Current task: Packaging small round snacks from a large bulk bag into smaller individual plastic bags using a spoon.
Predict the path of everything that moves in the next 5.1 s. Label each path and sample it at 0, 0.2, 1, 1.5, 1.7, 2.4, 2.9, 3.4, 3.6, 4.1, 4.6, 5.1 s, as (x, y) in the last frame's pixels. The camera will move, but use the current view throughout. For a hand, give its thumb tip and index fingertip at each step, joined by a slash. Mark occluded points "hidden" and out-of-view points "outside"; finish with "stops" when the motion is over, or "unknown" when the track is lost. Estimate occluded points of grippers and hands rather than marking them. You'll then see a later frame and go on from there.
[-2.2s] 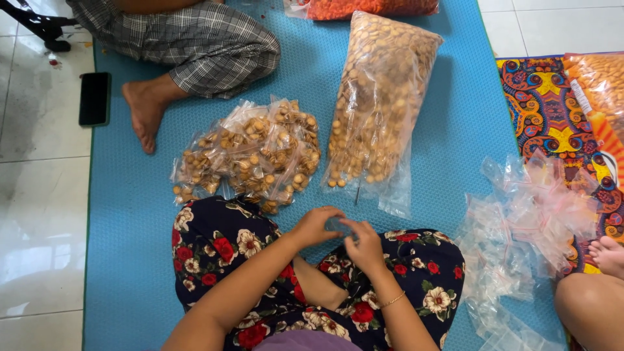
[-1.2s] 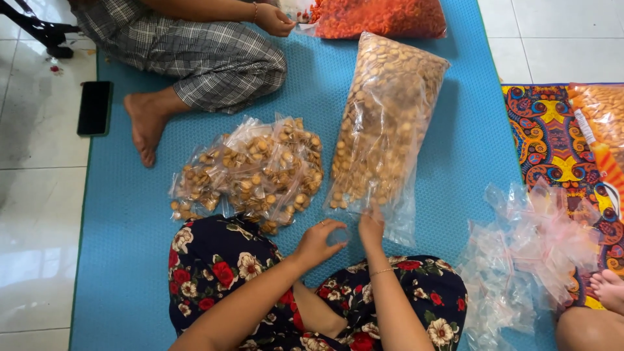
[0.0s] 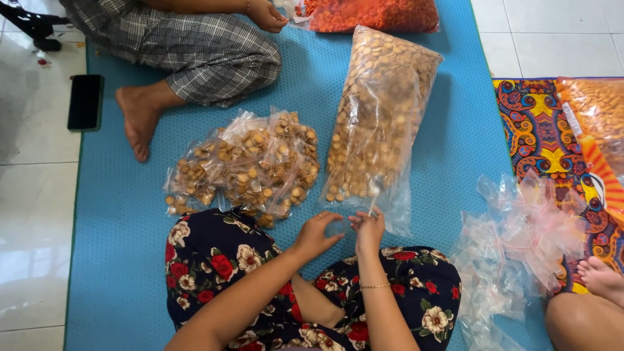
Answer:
metal spoon: (373, 203) (379, 205) (374, 209) (364, 213) (358, 212) (367, 221) (362, 233) (360, 224) (369, 223) (364, 221) (356, 217) (366, 224)
left hand: (341, 237)/(342, 220) (348, 230)/(346, 214) (346, 225)/(344, 211) stops
right hand: (366, 215)/(373, 206) (367, 216)/(381, 208) (371, 225)/(374, 213) (363, 224)/(367, 214) (363, 220)/(360, 211) (374, 233)/(371, 222) (377, 246)/(368, 236) (372, 241)/(368, 229) (383, 242)/(377, 230) (372, 234)/(366, 227) (364, 228)/(359, 219) (377, 241)/(369, 230)

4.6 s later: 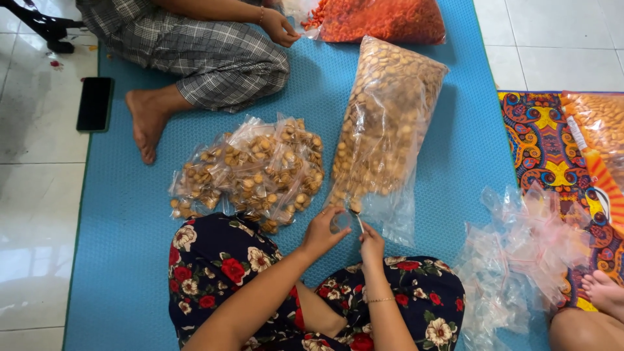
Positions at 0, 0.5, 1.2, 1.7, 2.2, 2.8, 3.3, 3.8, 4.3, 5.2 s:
metal spoon: (359, 221) (368, 229) (359, 236) (369, 225) (355, 219) (366, 230) (361, 230) (360, 229) (349, 219) (360, 237)
right hand: (367, 233)/(362, 224) (379, 246)/(372, 235) (375, 257)/(371, 240) (378, 240)/(373, 231) (363, 228)/(356, 220) (378, 247)/(370, 236) (370, 252)/(366, 236) (370, 245)/(365, 234) (356, 233)/(350, 220) (369, 256)/(363, 239)

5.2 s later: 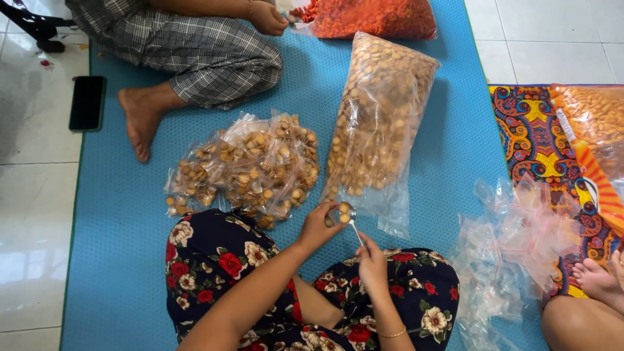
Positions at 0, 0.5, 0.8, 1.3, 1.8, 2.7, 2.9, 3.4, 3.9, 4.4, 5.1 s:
metal spoon: (355, 229) (360, 220) (376, 212) (356, 206) stops
small clear zip bag: (334, 216) (334, 215) (333, 217) (332, 221) (352, 264) (358, 272) (357, 271) (354, 262) (269, 164) (276, 160) (288, 164)
left hand: (344, 227)/(337, 204) (345, 225)/(338, 203) (343, 220)/(338, 209) (341, 218)/(341, 216) (356, 256)/(358, 251) (348, 254)/(353, 260) (360, 258)/(358, 260) (339, 239)/(346, 246) (272, 164)/(272, 159) (301, 188)/(298, 155) (322, 221)/(319, 189)
right hand: (364, 249)/(358, 233) (369, 248)/(365, 228) (375, 231)/(376, 214) (357, 228)/(373, 213) (357, 254)/(356, 245) (372, 257)/(352, 258) (367, 257)/(356, 259) (380, 253)/(360, 252) (432, 273)/(423, 267) (422, 267)/(416, 262) (477, 259)/(477, 260)

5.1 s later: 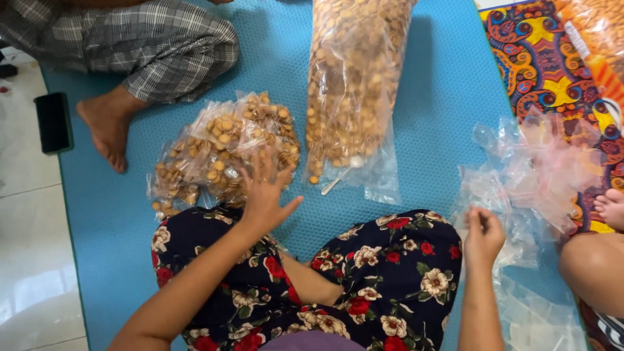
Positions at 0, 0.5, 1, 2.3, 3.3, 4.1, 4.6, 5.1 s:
small clear zip bag: hidden hidden hidden (336, 200) (334, 215) (331, 220) (326, 223) (326, 213)
left hand: (302, 197)/(293, 165) (293, 196)/(294, 178) (295, 193)/(296, 175) (338, 206)/(336, 189) (331, 210)/(334, 203) (329, 214)/(335, 207) (328, 239)/(339, 211) (328, 223)/(330, 202)
right hand: (472, 210)/(472, 211) (458, 206)/(489, 203) (446, 281)/(461, 275) (340, 204)/(344, 198) (336, 222)/(329, 212) (332, 233)/(325, 214) (337, 236)/(329, 233) (349, 213)/(337, 194)

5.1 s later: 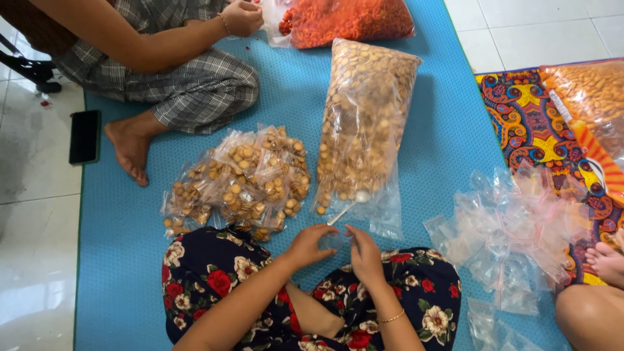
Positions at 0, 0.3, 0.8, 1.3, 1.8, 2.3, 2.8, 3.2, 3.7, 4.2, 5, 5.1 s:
metal spoon: (348, 209) (345, 208) (347, 208) (347, 208) (358, 206) (357, 198) (345, 199) (356, 217) (365, 229) (355, 227) (361, 222) (363, 225)
small clear zip bag: (333, 243) (328, 239) (328, 238) (329, 236) (334, 233) (334, 236) (333, 234) (336, 238) (336, 236) (334, 230) (333, 226) (334, 224)
left hand: (334, 253)/(337, 233) (330, 251)/(333, 232) (335, 248)/(337, 226) (335, 248)/(336, 225) (341, 245)/(340, 224) (340, 245)/(340, 226) (340, 243)/(338, 225) (342, 246)/(342, 228) (342, 247)/(340, 224) (340, 241)/(338, 218) (342, 236)/(336, 213) (343, 233)/(336, 211)
right hand: (356, 245)/(345, 225) (343, 220)/(331, 211) (334, 225)/(331, 217) (335, 227)/(332, 222) (348, 208)/(355, 207) (354, 198)/(356, 194) (344, 225)/(336, 194) (354, 217)/(348, 209) (367, 238)/(364, 229) (367, 234)/(361, 227) (375, 233)/(368, 224) (377, 235)/(369, 226)

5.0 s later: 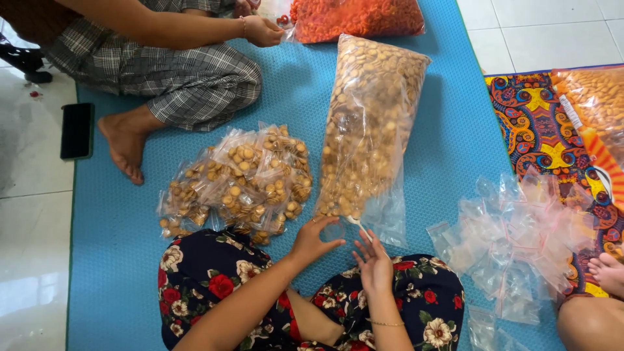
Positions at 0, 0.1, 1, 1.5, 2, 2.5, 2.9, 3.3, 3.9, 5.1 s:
metal spoon: (363, 229) (364, 232) (348, 249) (371, 238) (363, 232) (363, 230) (366, 237) (365, 248) (350, 245) (355, 225)
right hand: (376, 240)/(369, 230) (379, 243)/(370, 233) (347, 251)/(345, 244) (373, 245)/(369, 236) (366, 233)/(363, 226) (371, 236)/(367, 227) (378, 245)/(370, 235) (375, 255)/(368, 247) (352, 256)/(349, 245) (367, 234)/(362, 226)

